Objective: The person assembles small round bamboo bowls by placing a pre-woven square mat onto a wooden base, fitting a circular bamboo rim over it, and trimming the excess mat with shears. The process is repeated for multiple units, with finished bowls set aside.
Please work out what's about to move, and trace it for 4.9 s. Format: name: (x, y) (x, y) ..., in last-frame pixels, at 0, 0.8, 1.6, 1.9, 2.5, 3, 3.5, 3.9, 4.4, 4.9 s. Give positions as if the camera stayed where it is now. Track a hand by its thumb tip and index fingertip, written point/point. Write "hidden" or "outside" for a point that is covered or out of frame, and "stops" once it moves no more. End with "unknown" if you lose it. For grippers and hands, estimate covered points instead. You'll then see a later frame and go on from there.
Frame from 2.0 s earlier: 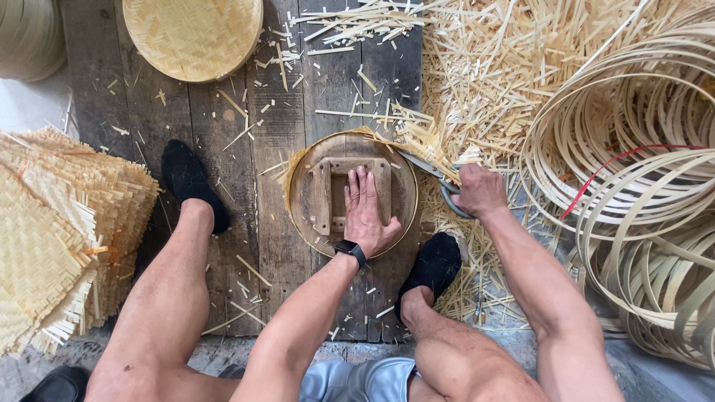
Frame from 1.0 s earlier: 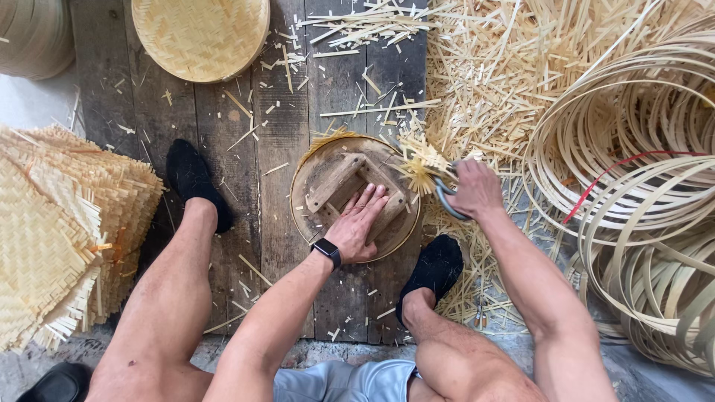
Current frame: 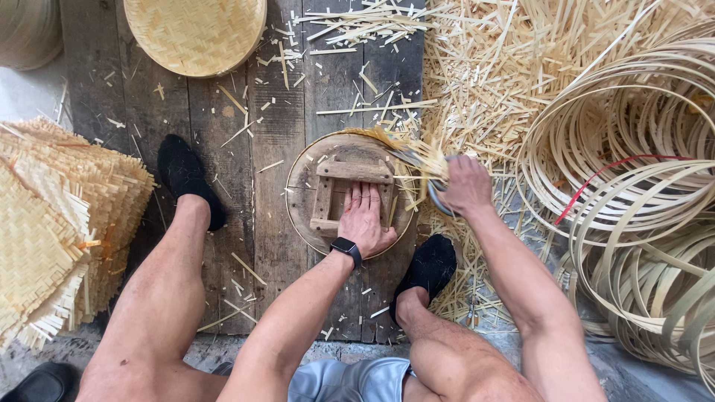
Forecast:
metal shears: (431, 179) (455, 187) (422, 169) (441, 160) (500, 183) (461, 168) (473, 177) stops
left hand: (394, 230)/(370, 182) (366, 243)/(379, 194) (345, 246)/(375, 209) (344, 252)/(375, 215) (355, 252)/(381, 216) (366, 182)/(365, 185) (385, 150)/(380, 145) (390, 149)/(383, 144) (310, 158)/(306, 158) (311, 218)/(306, 218)
right hand: (436, 184)/(454, 173) (454, 182)/(460, 173) (434, 175)/(442, 159) (447, 166)/(465, 169) (497, 199)/(508, 198) (455, 186)/(468, 183) (406, 198)/(412, 195) (408, 196)/(411, 197) (406, 220)/(409, 221) (421, 205)/(425, 200)

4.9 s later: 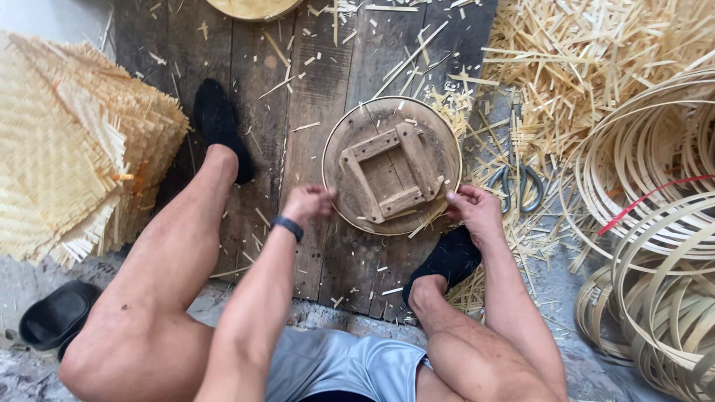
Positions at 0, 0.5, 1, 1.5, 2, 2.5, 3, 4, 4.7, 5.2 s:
round wooden stool base: (391, 168) (391, 170) (389, 166) (449, 184) (434, 182) (441, 210) (366, 150) stops
round woven bamboo bowl: (391, 166) (391, 168) (388, 165) (428, 146) (328, 94) (382, 151) (384, 124) outside outside outside
square woven bamboo mat: (47, 162) (47, 162) (47, 162) (47, 162) (47, 162) (47, 162) (47, 162) (47, 162) (47, 162) outside
left hand: (333, 190)/(328, 189) (340, 209)/(338, 211) (340, 191)/(336, 191) (386, 198)/(375, 156) (218, 67)/(251, 81) (335, 77)/(337, 82) (390, 216)/(406, 190) (258, 7)/(269, 1) (159, 40)/outside (86, 133)/(63, 149)
right hand: (451, 195)/(456, 189) (448, 201)/(452, 201) (488, 178)/(497, 167) (501, 167)/(462, 145) (500, 175)/(465, 153) (477, 215)/(443, 216) (476, 219)/(451, 218) (477, 209)/(456, 220) (485, 194)/(459, 201) (443, 183)/(424, 199)

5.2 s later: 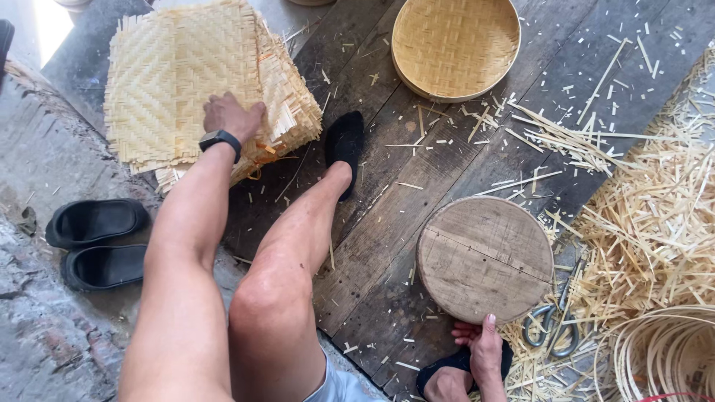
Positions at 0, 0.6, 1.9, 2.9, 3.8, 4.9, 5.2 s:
square woven bamboo mat: (184, 87) (170, 121) (213, 120) (188, 82) (481, 263) (506, 285) (507, 271)
square woven bamboo mat: hidden hidden (165, 124) (209, 115) (246, 156) stops
left hand: (261, 109)/(230, 106) (211, 188)/(203, 181) (190, 135)/(192, 144) (129, 130)/(127, 135) (435, 322)/(442, 315) (471, 308)/(472, 313) (448, 258)/(442, 262)
right hand: (493, 317)/(464, 320) (495, 315)/(469, 317) (496, 311)/(470, 311) (498, 308)/(472, 311) (541, 325)/(529, 315) (459, 299)/(481, 292) (459, 302)/(484, 279)

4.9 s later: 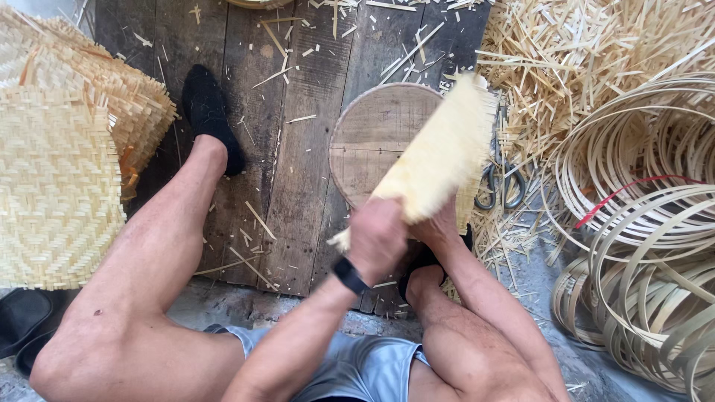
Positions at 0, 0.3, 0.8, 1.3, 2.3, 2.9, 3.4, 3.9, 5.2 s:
square woven bamboo mat: (430, 162) (425, 148) (394, 150) (400, 164) stops
circular bamboo rim: hidden hidden hidden outside outside (516, 153) (445, 179) (443, 130) (429, 186)
left hand: (396, 208)/(399, 211) (355, 171)/(352, 178) (331, 158)/(323, 152) (315, 139)/(284, 118) (510, 251)/(519, 209) (326, 103)/(368, 119) (329, 78)/(327, 122) (299, 69)/(307, 113) (337, 99)/(352, 131)
right hand: (395, 200)/(411, 183) (397, 202)/(408, 168) (409, 199)/(427, 162) (708, 349)/outside outside outside (630, 153)/(634, 102) (622, 167)/(594, 124) (576, 157)/(544, 187)

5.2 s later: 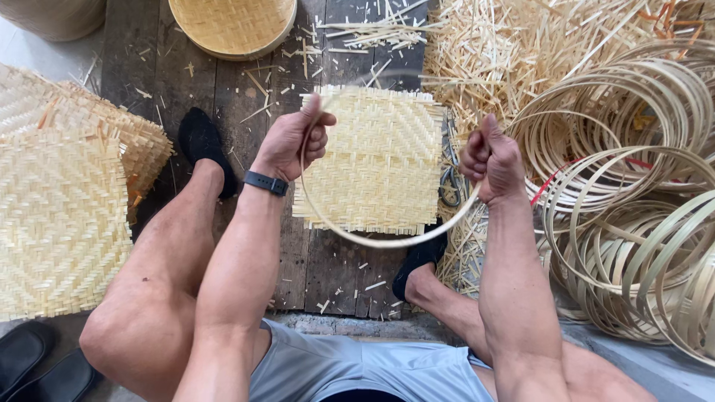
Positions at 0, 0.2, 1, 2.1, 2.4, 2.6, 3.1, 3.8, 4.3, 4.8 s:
square woven bamboo mat: (371, 160) (371, 160) (371, 160) (371, 160) (371, 160) (371, 160) (379, 147) (375, 161) (371, 166) (369, 176)
circular bamboo rim: (393, 159) (395, 114) (369, 154) (367, 170) (364, 171) (365, 163) (377, 153) (375, 162) (371, 166) (369, 174)
left hand: (311, 99)/(326, 125) (289, 103)/(311, 118) (310, 161)/(302, 148) (310, 168)/(306, 163) (311, 163)/(305, 161) (332, 113)/(323, 99) (382, 83)/(381, 77) (383, 85)/(375, 97) (382, 92)/(372, 103) (370, 97)/(363, 83)
right hand: (494, 117)/(480, 147) (498, 113)/(472, 117) (431, 163)/(433, 146) (427, 173)/(433, 166) (425, 168)/(430, 161) (379, 183)/(397, 146) (349, 194)/(350, 169) (398, 95)/(395, 98) (418, 112)/(412, 130) (373, 85)/(374, 91)

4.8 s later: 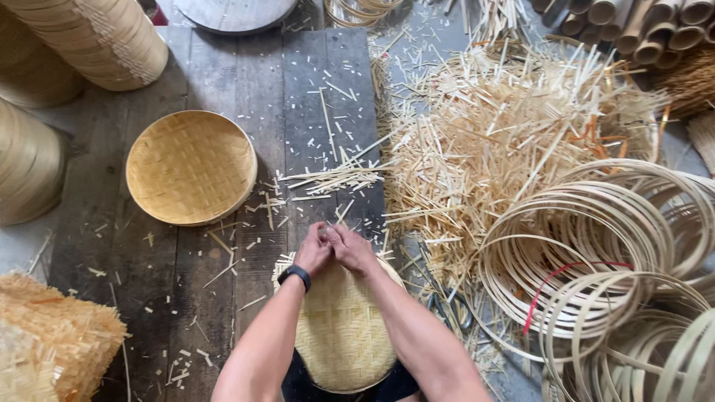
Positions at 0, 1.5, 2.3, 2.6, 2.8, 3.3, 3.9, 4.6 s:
metal shears: (445, 304) (445, 304) (445, 304) (445, 304) (445, 304) (445, 304) (436, 318) (427, 320)
round wooden stool base: hidden hidden (363, 282) (360, 306) (363, 315) (370, 325) (344, 333) (343, 329)
square woven bamboo mat: (343, 324) (357, 292) (362, 284) (360, 307) (364, 316) (371, 325) (345, 333) (343, 329)
circular bamboo rim: (343, 322) (357, 292) (363, 282) (360, 306) (363, 315) (370, 325) (344, 333) (343, 329)
left hand: (332, 238)/(323, 225) (301, 284)/(285, 280) (272, 263)/(300, 265) (312, 289)/(284, 280) (361, 315)/(323, 297) (347, 331)/(343, 291) (386, 326)/(342, 294) (384, 343)/(359, 298)
right hand: (331, 234)/(334, 235) (449, 321)/(451, 312) (439, 257)/(414, 262) (401, 284)/(412, 265) (377, 299)/(371, 265) (389, 330)/(387, 298) (442, 344)/(445, 329) (432, 327)/(445, 322)

